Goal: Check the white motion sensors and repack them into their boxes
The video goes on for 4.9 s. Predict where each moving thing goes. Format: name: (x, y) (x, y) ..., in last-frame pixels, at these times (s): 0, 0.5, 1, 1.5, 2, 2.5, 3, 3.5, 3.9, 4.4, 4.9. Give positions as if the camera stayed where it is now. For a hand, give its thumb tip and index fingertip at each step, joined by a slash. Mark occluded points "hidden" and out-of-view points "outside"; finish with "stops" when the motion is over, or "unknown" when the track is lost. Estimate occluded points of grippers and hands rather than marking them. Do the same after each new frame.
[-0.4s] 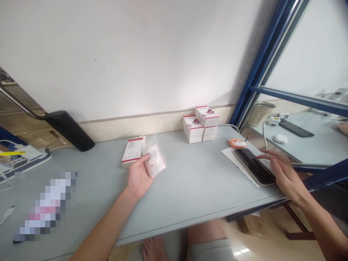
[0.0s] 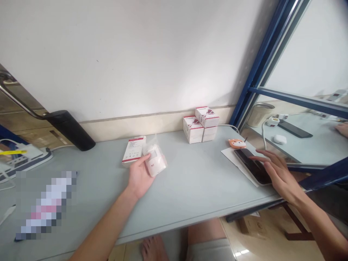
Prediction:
white motion sensor with antenna: (156, 162) (155, 162) (155, 162) (155, 162) (156, 161) (155, 161) (156, 162) (169, 164) (166, 160) (152, 154) (159, 157)
clear plastic bag: (154, 155) (154, 155) (155, 156) (155, 155) (155, 156) (155, 156) (155, 156) (173, 155) (171, 143) (174, 148) (179, 148)
left hand: (152, 154)/(151, 144) (153, 154)/(152, 144) (153, 154)/(151, 144) (152, 155)/(151, 144) (153, 154)/(151, 144) (153, 154)/(152, 144) (153, 154)/(153, 145) (171, 163)/(169, 153) (173, 164)/(161, 149) (161, 156)/(145, 142) (166, 163)/(157, 148)
right hand: (266, 165)/(252, 159) (266, 164)/(253, 162) (267, 166)/(255, 166) (263, 165)/(251, 161) unknown

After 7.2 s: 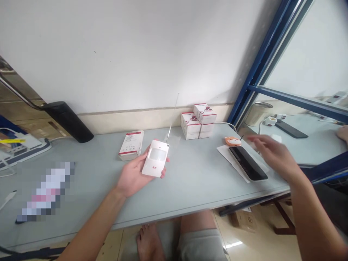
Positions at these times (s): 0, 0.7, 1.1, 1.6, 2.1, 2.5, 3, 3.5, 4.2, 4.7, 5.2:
white motion sensor with antenna: (156, 159) (148, 154) (147, 153) (144, 153) stops
left hand: (150, 153)/(161, 143) (142, 153)/(153, 141) (140, 153)/(149, 140) (139, 153)/(146, 141) stops
right hand: (254, 140)/(247, 139) (267, 165)/(254, 166) (267, 165)/(255, 166) (263, 167)/(250, 163) (263, 166)/(252, 164) (262, 167)/(251, 166) (263, 167)/(252, 167) (262, 167)/(250, 165) (262, 168)/(253, 170) (263, 163)/(250, 162) (263, 163)/(250, 161)

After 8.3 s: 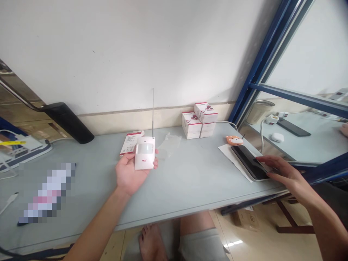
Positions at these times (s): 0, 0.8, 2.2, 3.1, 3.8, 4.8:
white motion sensor with antenna: (145, 153) (145, 153) (144, 153) (145, 153) (145, 153) (158, 167)
left hand: (138, 153)/(145, 140) (138, 153)/(145, 140) (138, 153)/(146, 140) (138, 153)/(146, 141) (138, 153)/(146, 141) (151, 159)/(165, 149)
right hand: (266, 172)/(260, 159) (267, 169)/(264, 172) (264, 167)/(258, 172) (271, 169)/(266, 178) (276, 167)/(267, 171) (188, 113)/(196, 97)

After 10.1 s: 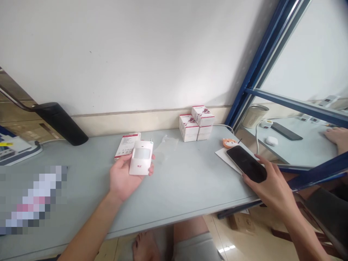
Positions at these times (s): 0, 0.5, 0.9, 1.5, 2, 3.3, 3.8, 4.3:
right hand: (246, 172)/(255, 155) (245, 174)/(250, 157) (245, 174)/(249, 161) (245, 174)/(252, 164) (245, 177)/(254, 164) (266, 176)/(257, 174) (260, 183)/(251, 183) (255, 180)/(246, 174)

